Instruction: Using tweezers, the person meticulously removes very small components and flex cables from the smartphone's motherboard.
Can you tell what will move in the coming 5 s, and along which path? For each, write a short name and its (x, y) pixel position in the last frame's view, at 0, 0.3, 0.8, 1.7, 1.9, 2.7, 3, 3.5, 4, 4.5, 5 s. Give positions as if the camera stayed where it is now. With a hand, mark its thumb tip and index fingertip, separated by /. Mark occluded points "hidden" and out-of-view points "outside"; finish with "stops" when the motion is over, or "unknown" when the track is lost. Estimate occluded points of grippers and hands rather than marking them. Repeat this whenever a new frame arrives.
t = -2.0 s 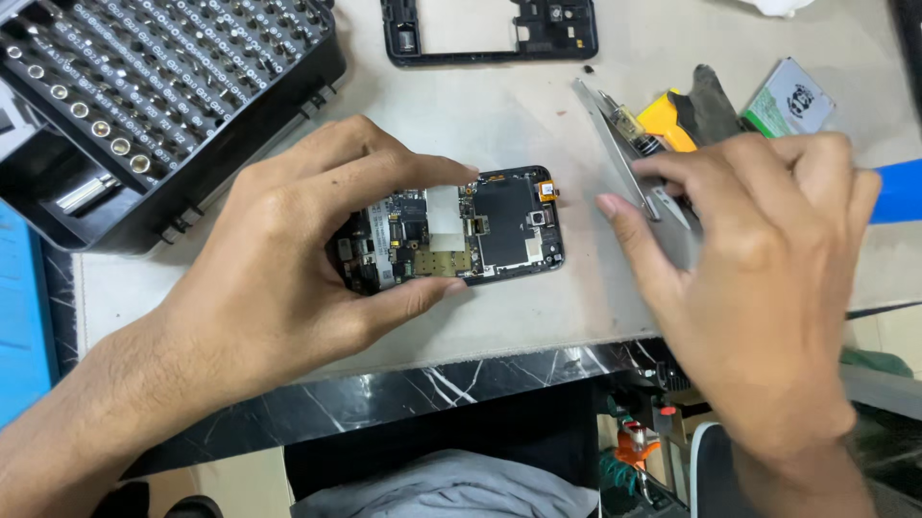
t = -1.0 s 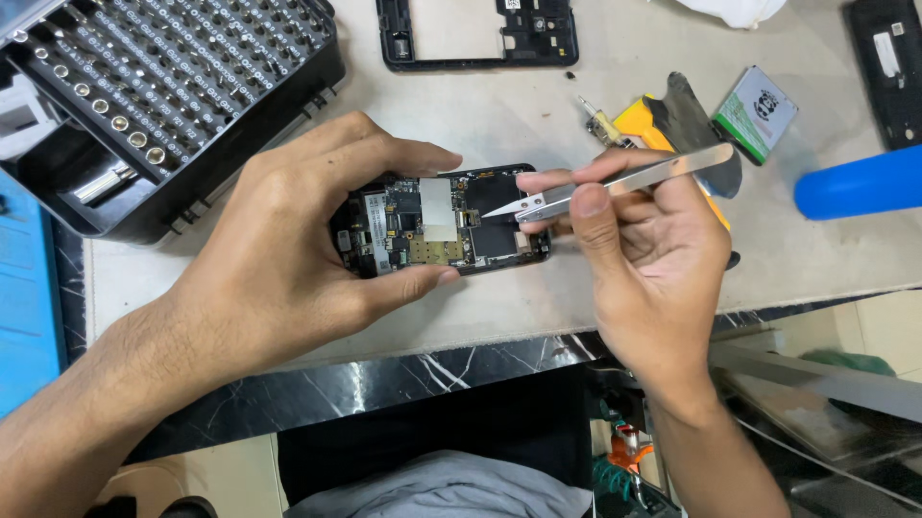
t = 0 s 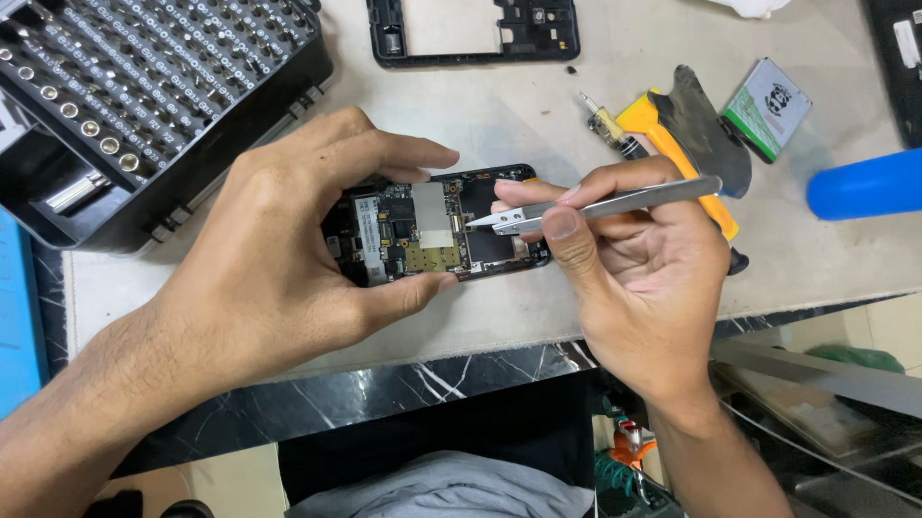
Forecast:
metal tweezers with white tips: (596, 206) (598, 205) (597, 205) (592, 211) (591, 215) (592, 214) (592, 217) (599, 212) (592, 218) (590, 226) (586, 229)
right hand: (546, 206)/(565, 208) (548, 203)/(568, 205) (546, 201)/(569, 204) (547, 206)/(565, 215) (544, 211)/(559, 214) (547, 214)/(565, 212) (546, 215)/(566, 215) (549, 205)/(572, 209) (542, 211)/(562, 216) (533, 222)/(558, 220) (525, 224)/(550, 222)

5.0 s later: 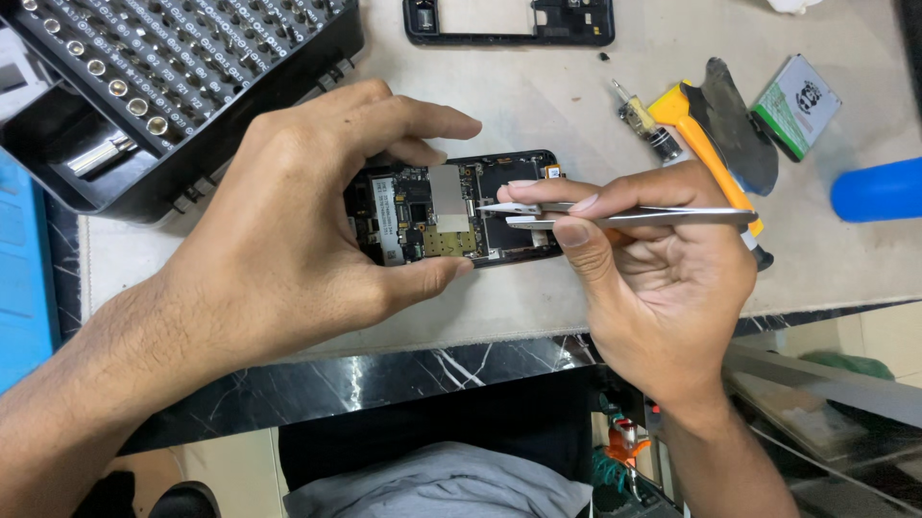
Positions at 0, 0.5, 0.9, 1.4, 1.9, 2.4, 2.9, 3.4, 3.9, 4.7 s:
left hand: (463, 271)/(471, 133) (466, 276)/(473, 128) (463, 271)/(469, 122) (461, 268)/(466, 124) (459, 270)/(467, 123) (463, 271)/(468, 124) (462, 273)/(470, 125) (466, 278)/(470, 127) (460, 274)/(471, 126) (466, 266)/(470, 193)

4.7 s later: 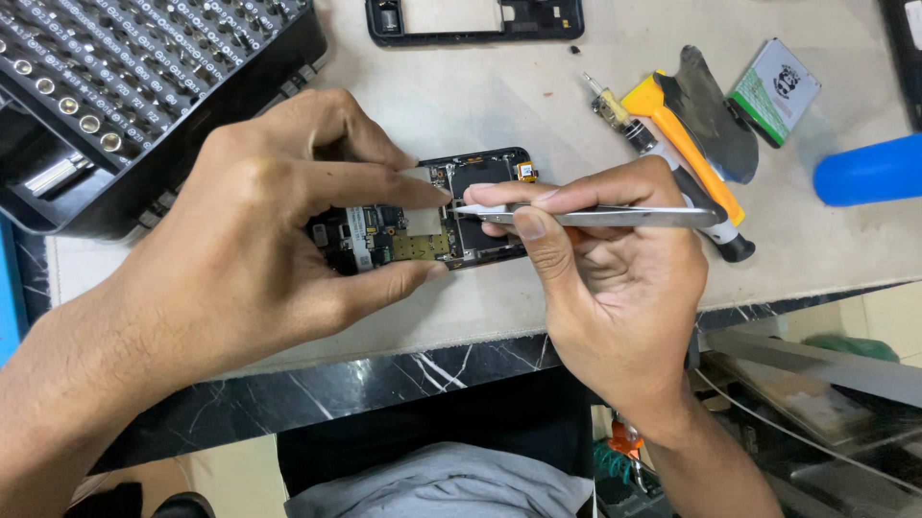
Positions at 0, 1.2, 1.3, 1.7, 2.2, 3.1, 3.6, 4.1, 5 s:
left hand: (441, 269)/(441, 196) (441, 280)/(452, 196) (437, 279)/(456, 196) (440, 277)/(459, 198) (440, 277)/(452, 200) (436, 277)/(462, 193) (443, 283)/(452, 201) stops

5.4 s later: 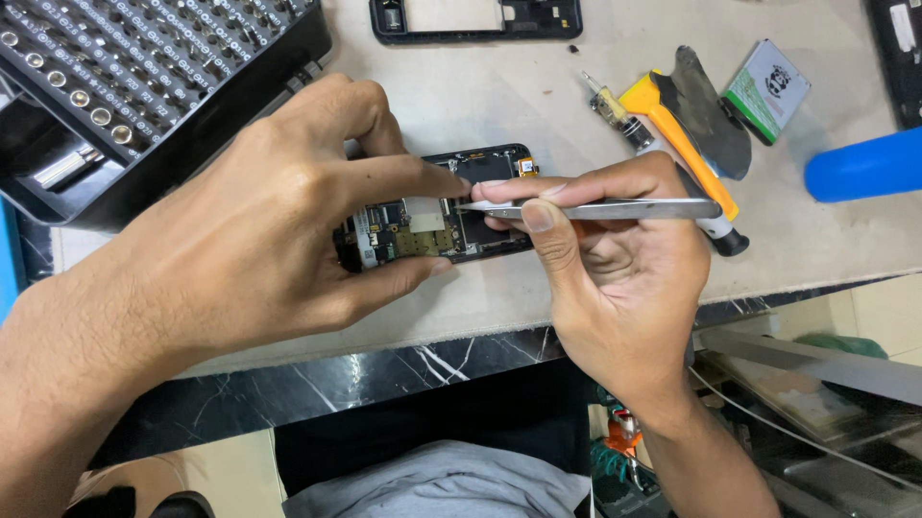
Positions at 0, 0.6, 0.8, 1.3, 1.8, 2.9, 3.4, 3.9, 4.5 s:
left hand: (444, 272)/(462, 184) (443, 270)/(456, 192) (444, 272)/(452, 196) (441, 272)/(453, 196) (452, 270)/(453, 180) (444, 270)/(455, 193) (447, 271)/(465, 191) (446, 271)/(461, 197) (447, 269)/(461, 141)

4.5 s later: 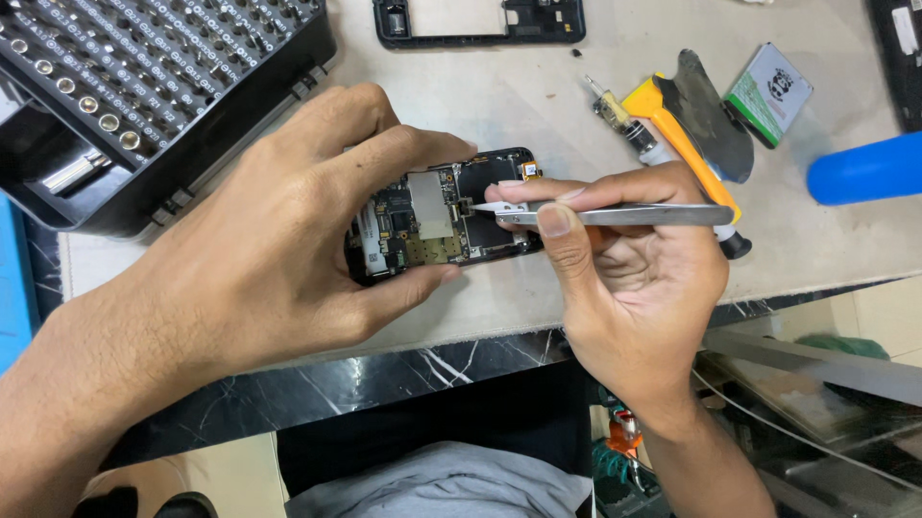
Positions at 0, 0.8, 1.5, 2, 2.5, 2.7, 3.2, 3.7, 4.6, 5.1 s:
metal tweezers with white tips: (604, 214) (703, 209) (604, 171) (548, 172) (558, 169) (571, 160) (581, 164) (607, 153) (580, 153) (635, 161)
opened black smartphone: (442, 214) (435, 214) (438, 214) (448, 217) (451, 214) (452, 215) (459, 218) (470, 224) (460, 215) (475, 220)
smartphone motherboard: (422, 217) (420, 219) (430, 217) (450, 223) (457, 218) (463, 216) (475, 210) (496, 215) (481, 202) (469, 206)
left hand: (453, 274)/(468, 146) (455, 316)/(443, 123) (445, 351)/(446, 115) (480, 357)/(477, 126) (495, 355)/(469, 138) (504, 339)/(467, 137) (493, 288)/(498, 141) (500, 270)/(504, 137) (494, 260)/(491, 129) (497, 294)/(499, 115)
right hand: (544, 203)/(571, 202) (680, 200)/(639, 211) (493, 283)/(583, 223) (455, 278)/(527, 210) (456, 279)/(555, 218) (458, 281)/(559, 210) (465, 280)/(569, 219) (485, 275)/(584, 210) (507, 259)/(511, 142) (526, 297)/(569, 159)

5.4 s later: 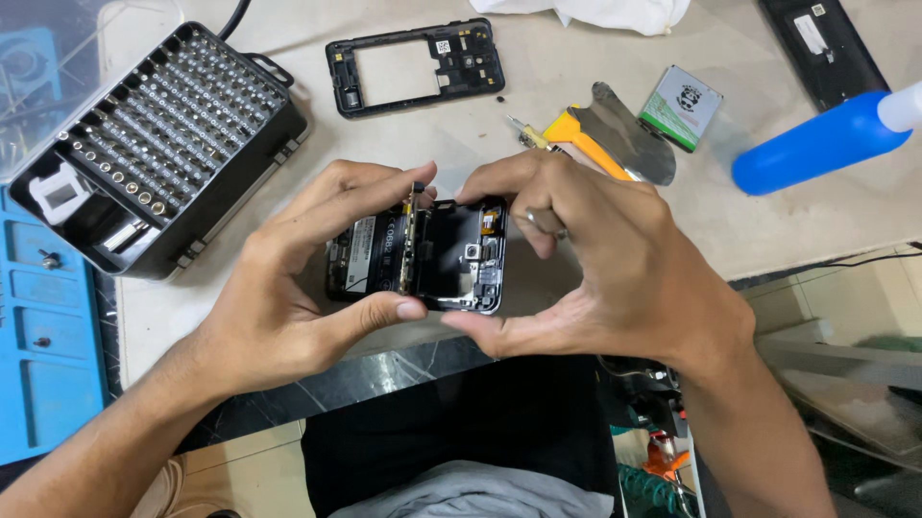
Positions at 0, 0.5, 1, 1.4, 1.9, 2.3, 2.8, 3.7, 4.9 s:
metal tweezers with white tips: (547, 224) (579, 237) (625, 255) (611, 279) (607, 279) (610, 268) (600, 271) (597, 283) (593, 244)
opened black smartphone: (415, 255) (411, 267) (414, 276) (414, 297) (422, 305) (418, 301) (414, 306) (413, 308) (402, 297)
smartphone motherboard: (411, 242) (405, 251) (404, 248) (417, 277) (431, 292) (428, 288) (421, 291) (423, 295) (415, 288)
left hand: (422, 310)/(426, 166) (405, 322)/(423, 187) (393, 323)/(433, 182) (402, 342)/(452, 209) (421, 366)/(463, 231) (413, 362)/(459, 228) (407, 360)/(454, 229) (404, 372)/(457, 236) (401, 358)/(443, 229)
right hand: (448, 315)/(479, 198) (428, 365)/(556, 261) (428, 370)/(575, 283) (435, 396)/(563, 298) (445, 400)/(562, 300) (440, 403)/(560, 288) (435, 407)/(547, 299) (429, 411)/(542, 308) (456, 375)/(558, 278)

